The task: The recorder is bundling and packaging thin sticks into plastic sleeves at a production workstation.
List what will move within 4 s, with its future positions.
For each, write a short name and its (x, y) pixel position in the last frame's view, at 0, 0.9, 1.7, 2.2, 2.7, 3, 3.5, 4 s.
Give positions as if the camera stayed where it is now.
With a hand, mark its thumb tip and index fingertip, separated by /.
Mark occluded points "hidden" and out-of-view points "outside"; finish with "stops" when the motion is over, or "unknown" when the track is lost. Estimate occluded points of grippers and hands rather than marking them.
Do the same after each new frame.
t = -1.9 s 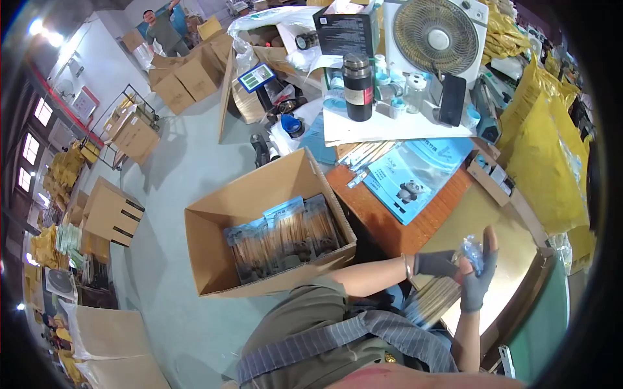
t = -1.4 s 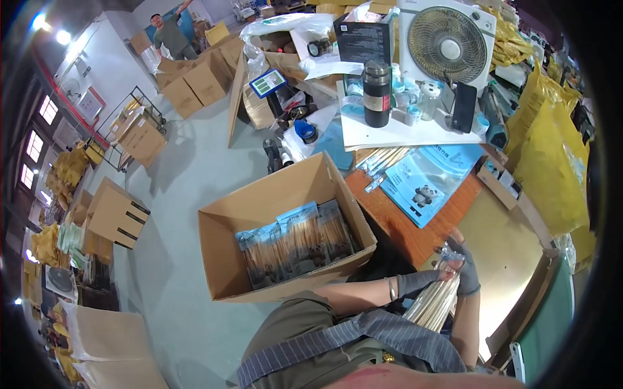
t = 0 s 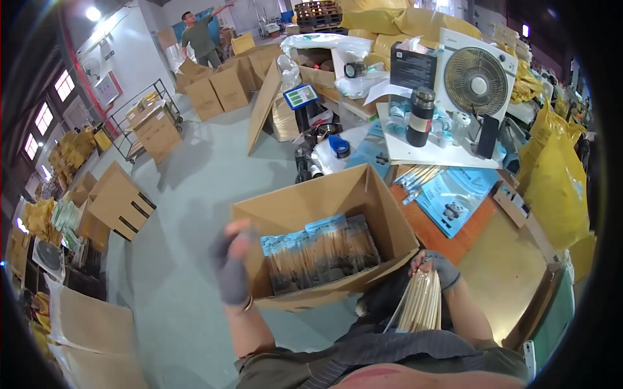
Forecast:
bundle of wrapped bamboo sticks: (420, 300) (399, 292) (415, 298) (428, 301) (436, 304) (437, 306) (457, 306) (482, 309)
left hand: (242, 255)/(235, 241) (244, 263)/(240, 267) (240, 258)/(235, 262) (263, 210)/(243, 196) (325, 171)/(316, 161) (388, 219)/(384, 210) (438, 230)/(432, 217) (439, 244)/(435, 228)
right hand: (425, 267)/(419, 265) (399, 262)/(393, 262) (423, 264)/(416, 262) (438, 267)/(433, 264) (448, 268)/(443, 267) (450, 270)/(445, 269) (470, 276)/(465, 273) (502, 280)/(497, 281)

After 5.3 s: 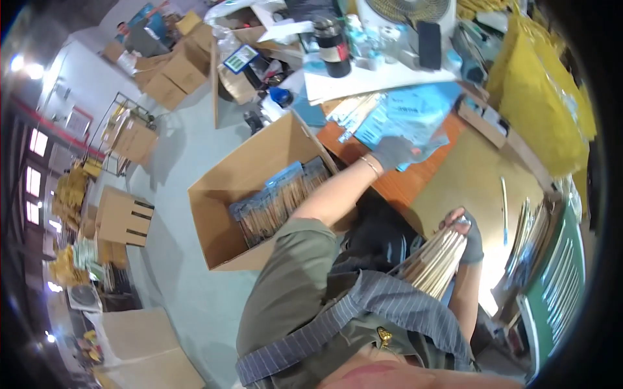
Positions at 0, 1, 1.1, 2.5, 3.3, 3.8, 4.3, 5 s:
bundle of wrapped bamboo sticks: (435, 261) (435, 257) (437, 254) (481, 189) (453, 173) (430, 177) (435, 176) (448, 160)
blue panda plastic sleeve: (417, 128) (458, 180) (458, 187) (482, 187) (452, 168) (430, 170) (435, 171) (448, 160)
left hand: (417, 154)/(408, 151) (438, 245)/(438, 235) (433, 252)/(434, 242) (476, 163)/(470, 154) (436, 156)/(418, 146) (413, 142)/(402, 141) (426, 139)/(413, 131) (401, 109)/(400, 136)
right hand: (458, 226)/(453, 214) (460, 234)/(443, 228) (458, 235)/(441, 230) (522, 170)/(524, 170) (488, 134)/(490, 135) (466, 131)/(471, 132) (475, 145)/(480, 143) (486, 124)/(490, 122)

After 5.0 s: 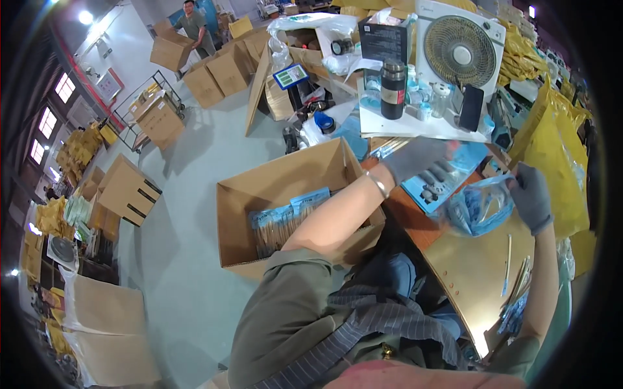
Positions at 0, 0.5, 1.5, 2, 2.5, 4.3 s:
bundle of wrapped bamboo sticks: (477, 208) (412, 171) hidden hidden hidden hidden
blue panda plastic sleeve: (479, 206) (424, 182) (347, 205) (324, 211) stops
bundle of wrapped bamboo sticks: hidden hidden (511, 307) (486, 275) (530, 232) (448, 277)
left hand: (450, 158)/(442, 182) (393, 168)/(431, 159) (427, 208)/(426, 206) (513, 249)/(501, 256) (522, 244)/(520, 206) (272, 148)/(265, 143)
right hand: (512, 182)/(515, 181) (467, 196)/(464, 179) (525, 283)/(532, 280) (500, 260)/(497, 264) (518, 242)/(524, 228) (468, 240)/(464, 237)

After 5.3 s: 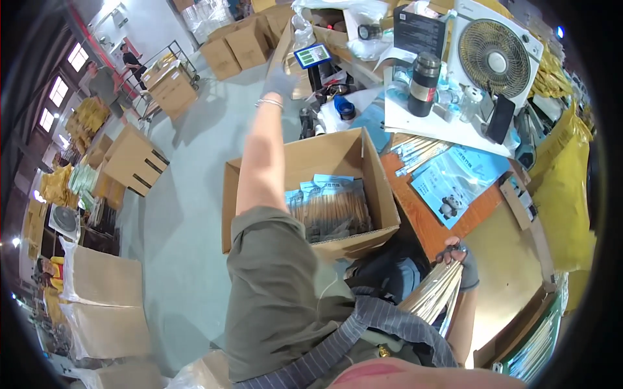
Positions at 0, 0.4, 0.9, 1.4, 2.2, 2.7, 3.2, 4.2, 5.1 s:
bundle of wrapped bamboo sticks: (435, 292) (433, 287) (441, 295) (445, 298) (446, 302) (450, 319) (445, 322) (432, 335) (429, 337)
blue panda plastic sleeve: (456, 183) (456, 183) (461, 188) (454, 208) (453, 214) (473, 222) (485, 230) (517, 289) (511, 321)
left hand: (276, 80)/(270, 64) (415, 227)/(420, 216) (435, 218)/(441, 204) (421, 237)/(425, 227) (432, 236)/(427, 233) (455, 252)/(450, 249) (449, 255)/(441, 252) (492, 276)/(479, 280) (480, 308)/(483, 305)
right hand: (455, 252)/(446, 240) (450, 249)/(442, 240) (461, 257)/(455, 248) (468, 261)/(462, 252) (471, 265)/(465, 256) (480, 289)/(475, 269) (475, 290)/(470, 268) (470, 307)/(471, 292) (471, 311)/(470, 307)

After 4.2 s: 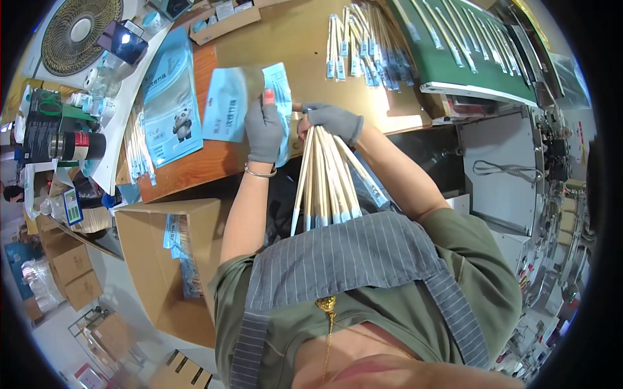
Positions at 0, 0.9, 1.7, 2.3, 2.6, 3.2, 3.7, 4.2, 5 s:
bundle of wrapped bamboo sticks: (329, 180) (335, 175) (311, 154) (267, 127) (268, 122) (190, 273) hidden hidden hidden
blue panda plastic sleeve: (249, 105) (279, 102) (315, 147) (261, 128) (254, 143) (185, 270) hidden hidden hidden
bundle of wrapped bamboo sticks: hidden hidden hidden hidden hidden hidden (360, 50) (351, 59) (330, 65)
left hand: (269, 93)/(273, 108) (315, 107)/(315, 97) (283, 106)/(281, 89) (192, 114)/(231, 117) (241, 149)/(266, 130) (192, 301)/(195, 296) (205, 155)/(201, 144) (328, 38)/(309, 40) (313, 26)/(324, 40)
right hand: (305, 126)/(290, 116) (316, 119)/(311, 117) (330, 96)/(329, 86) (280, 69)/(281, 63) (284, 198)/(274, 190) (288, 153)/(272, 138) (436, 15)/(454, 23) (351, 19)/(371, 6) (323, 41)/(347, 39)

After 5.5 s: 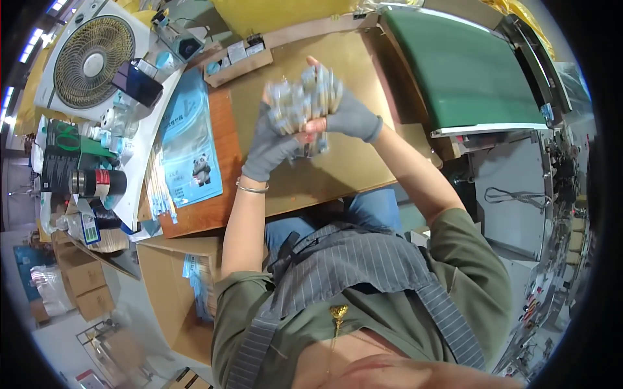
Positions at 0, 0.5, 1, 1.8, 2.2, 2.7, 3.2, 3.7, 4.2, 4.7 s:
bundle of wrapped bamboo sticks: (304, 107) (331, 217) (333, 213) (324, 221) (326, 219) (334, 217) (355, 209) (375, 227) (351, 220) (342, 225)
blue panda plastic sleeve: (190, 141) (190, 141) (191, 138) (244, 138) (277, 128) (315, 125) (315, 125) (315, 125) (307, 140) (304, 161)
left hand: (314, 136)/(300, 106) (301, 203)/(314, 188) (190, 189)/(186, 191) (274, 166)/(268, 168) (296, 200)/(294, 185) (297, 191)/(314, 185) (352, 216)/(358, 200) (319, 182)/(317, 166) (325, 171)/(315, 177) (323, 226)/(313, 231)
right hand: (308, 127)/(306, 67) (284, 185)/(273, 175) (296, 177)/(296, 181) (293, 179)/(279, 173) (310, 163)/(296, 189) (316, 172)/(306, 179) (344, 187)/(337, 138) (387, 191)/(379, 186) (341, 179)/(325, 173) (345, 210)/(331, 199)

